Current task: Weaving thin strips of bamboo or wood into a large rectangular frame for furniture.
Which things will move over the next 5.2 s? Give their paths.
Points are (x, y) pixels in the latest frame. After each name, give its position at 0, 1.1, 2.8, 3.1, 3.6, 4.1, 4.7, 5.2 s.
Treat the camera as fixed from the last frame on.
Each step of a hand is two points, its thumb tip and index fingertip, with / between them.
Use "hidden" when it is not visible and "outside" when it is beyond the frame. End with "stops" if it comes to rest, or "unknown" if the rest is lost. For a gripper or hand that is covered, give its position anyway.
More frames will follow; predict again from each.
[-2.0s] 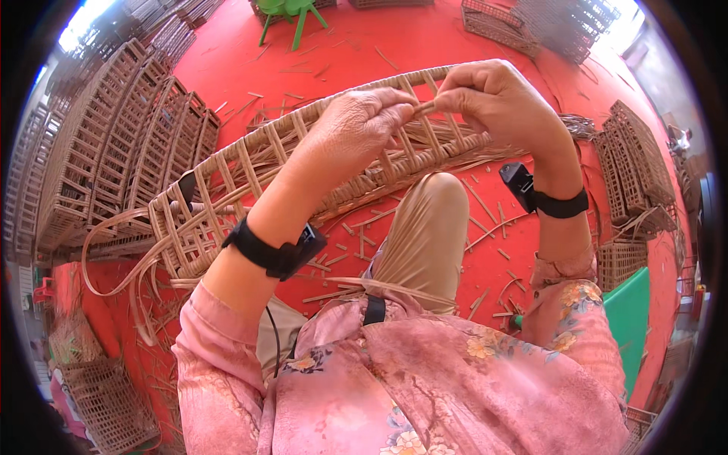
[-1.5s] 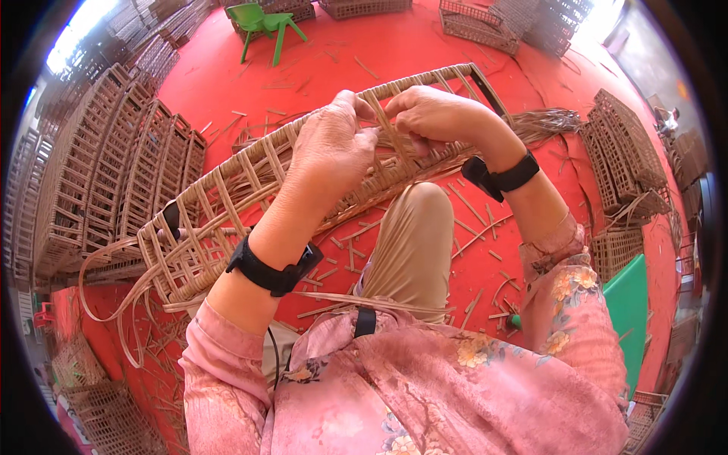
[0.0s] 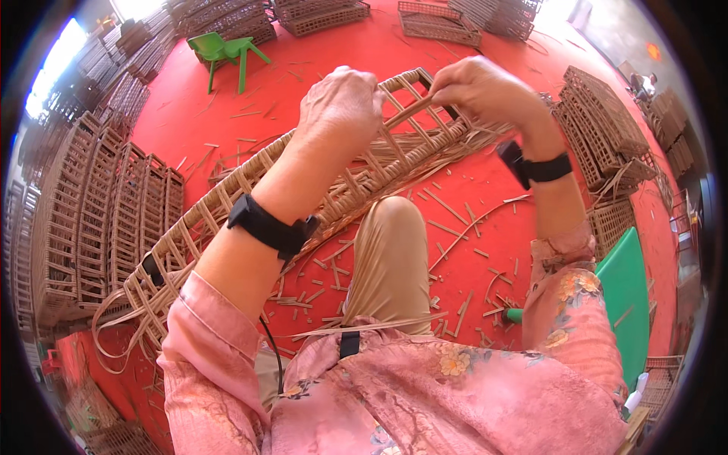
long woven rectangular frame: (290, 199) (274, 201) (275, 210) (275, 209) (269, 210) (279, 205) (282, 215) (291, 205)
pair of long thin weaving strips: (392, 119) (254, 213) (268, 202) (266, 199) (256, 194) (293, 179) (279, 207) (293, 196)
left hand: (385, 97)/(374, 97) (448, 108)/(435, 97) (144, 307)/(140, 307) (136, 289)/(137, 294) (124, 273)/(126, 282) (189, 275)/(176, 268) (204, 318)/(201, 301) (224, 240)/(222, 229)
right hand: (434, 101)/(431, 104) (449, 86)/(442, 86) (516, 75)/(510, 78) (519, 70)/(512, 73) (516, 72)/(512, 75) (516, 75)/(513, 75) (515, 65)/(515, 68) (512, 68)/(511, 73)

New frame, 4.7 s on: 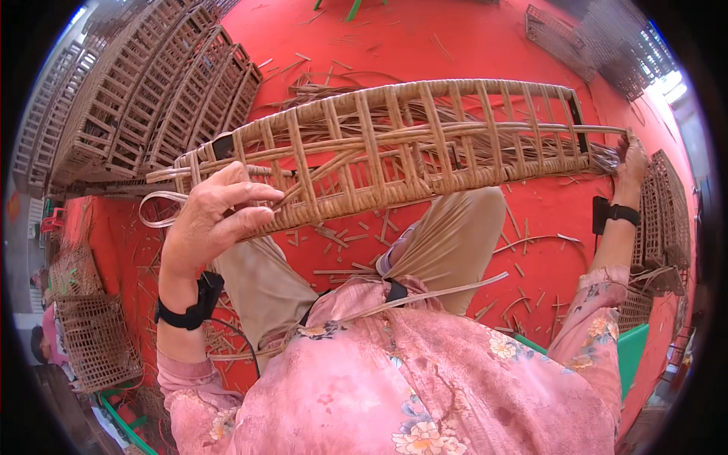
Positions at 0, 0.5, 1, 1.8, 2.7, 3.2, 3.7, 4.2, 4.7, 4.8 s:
long woven rectangular frame: (387, 146) (396, 141) (398, 126) (435, 129) (449, 127) (385, 137) (394, 140) (380, 153) (409, 156) (416, 152)
pair of long thin weaving strips: (387, 136) (402, 134) (411, 107) (464, 126) (477, 124) (382, 123) (388, 124) (372, 132) (400, 139) (406, 134)
left hand: (267, 215)/(271, 194) (331, 141)/(332, 129) (339, 104)/(335, 99) (470, 176)/(472, 131) (465, 186)/(462, 132) (451, 218)/(455, 188) (169, 173)/(165, 143) (200, 179)/(204, 151) (185, 167)/(198, 155) (149, 177)/(175, 165)
right hand: (629, 126)/(626, 129) (625, 127)/(622, 131) (626, 133)/(623, 137) (625, 126)/(621, 130) (596, 129)/(591, 140) (583, 98)/(580, 87) (593, 97)/(587, 97) (609, 94)/(605, 96) (611, 111)/(605, 103) (626, 133)/(624, 124)

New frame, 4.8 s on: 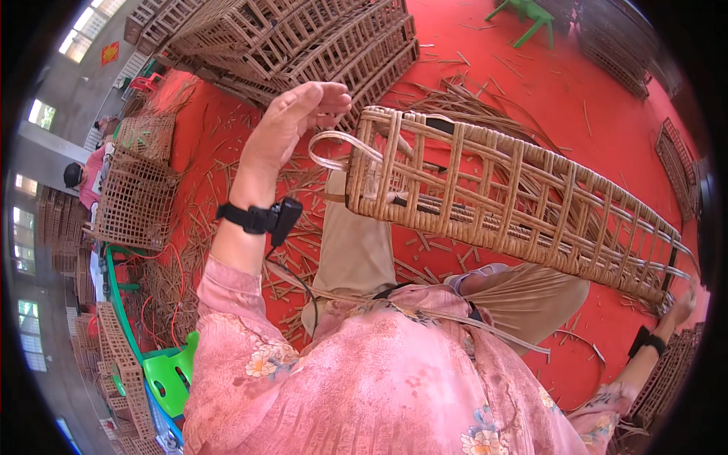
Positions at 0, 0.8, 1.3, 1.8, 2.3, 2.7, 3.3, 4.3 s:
long woven rectangular frame: (523, 199) (526, 204) (547, 218) (515, 216) (511, 207) (510, 158) (505, 173) (518, 179)
pair of long thin weaving strips: (523, 179) (527, 178) (558, 189) (589, 206) (570, 178) (529, 131) (540, 145) (552, 160)
left hand: (316, 86)/(342, 91) (345, 184)/(352, 158) (387, 156)/(400, 121) (370, 139)/(382, 117) (397, 124)/(407, 109) (390, 68)/(400, 58) (420, 92)/(438, 79) (469, 105)/(484, 94)

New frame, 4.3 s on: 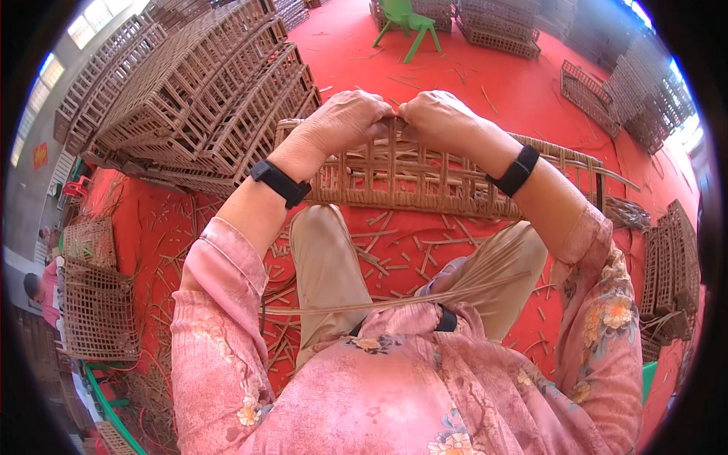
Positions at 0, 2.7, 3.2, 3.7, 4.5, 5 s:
long woven rectangular frame: (444, 176) (343, 224) hidden hidden (406, 141) (421, 157)
left hand: (381, 130)/(390, 116) (319, 160)/(318, 153) unknown

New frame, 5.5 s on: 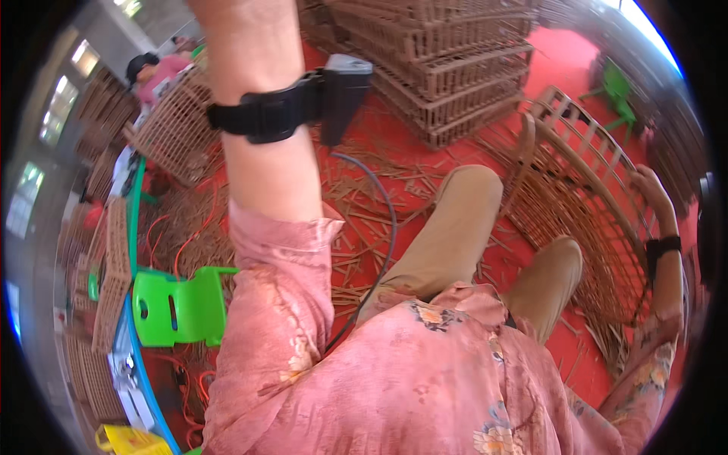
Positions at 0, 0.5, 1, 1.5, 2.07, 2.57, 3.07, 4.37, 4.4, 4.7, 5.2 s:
long woven rectangular frame: (586, 210) (586, 200) (578, 196) (549, 187) (547, 192) (554, 196) (555, 202) (568, 216) (569, 218) (568, 215) (573, 223)
pair of long thin weaving strips: hidden (603, 165) (593, 161) (563, 156) (561, 156) (567, 162) (580, 177) hidden hidden hidden hidden
right hand: (623, 167)/(623, 171) (613, 177)/(612, 174) (594, 166)/(595, 164) (566, 168)/(571, 155) (557, 162)/(560, 159) (567, 170)/(568, 163) (583, 188)/(588, 187) (618, 234)/(621, 221) (619, 238)/(622, 224) (616, 235)/(621, 236) (623, 252)/(629, 239)

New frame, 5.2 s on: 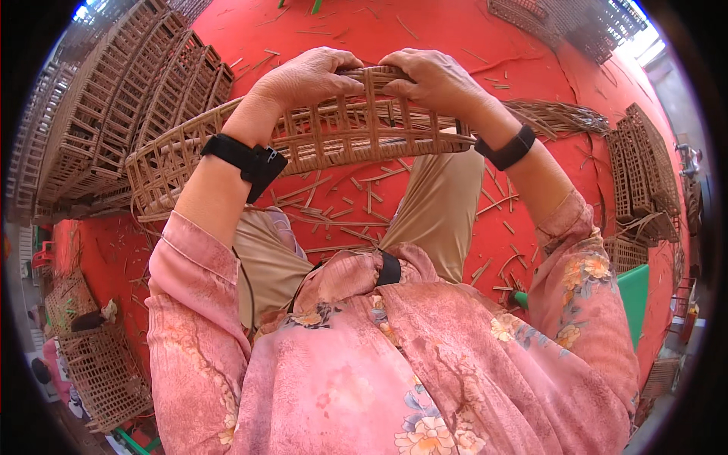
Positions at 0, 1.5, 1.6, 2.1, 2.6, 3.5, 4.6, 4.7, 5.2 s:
long woven rectangular frame: (313, 131) (292, 130) (285, 128) (303, 126) (275, 137) (388, 131) (279, 166) (266, 168) (209, 230)
long curled weaving strip: (211, 215) (211, 215) (211, 215) (211, 215) (211, 215) (211, 215) (111, 259) (105, 257) (153, 175)
left hand: (356, 86)/(357, 73) (418, 74)/(417, 67) (429, 75)/(428, 69) (333, 102)/(326, 77) (149, 128)/(159, 141) (121, 198)/(152, 180) (106, 244)/(121, 228) (112, 231)/(130, 220) (210, 242)/(196, 221)
right hand: (389, 86)/(386, 67) (461, 53)/(462, 54) (471, 59)/(470, 63) (480, 58)/(482, 66) (497, 52)/(499, 46) (530, 33)/(534, 30) (261, 133)/(258, 120) (257, 142)/(251, 130) (175, 275)/(177, 219)

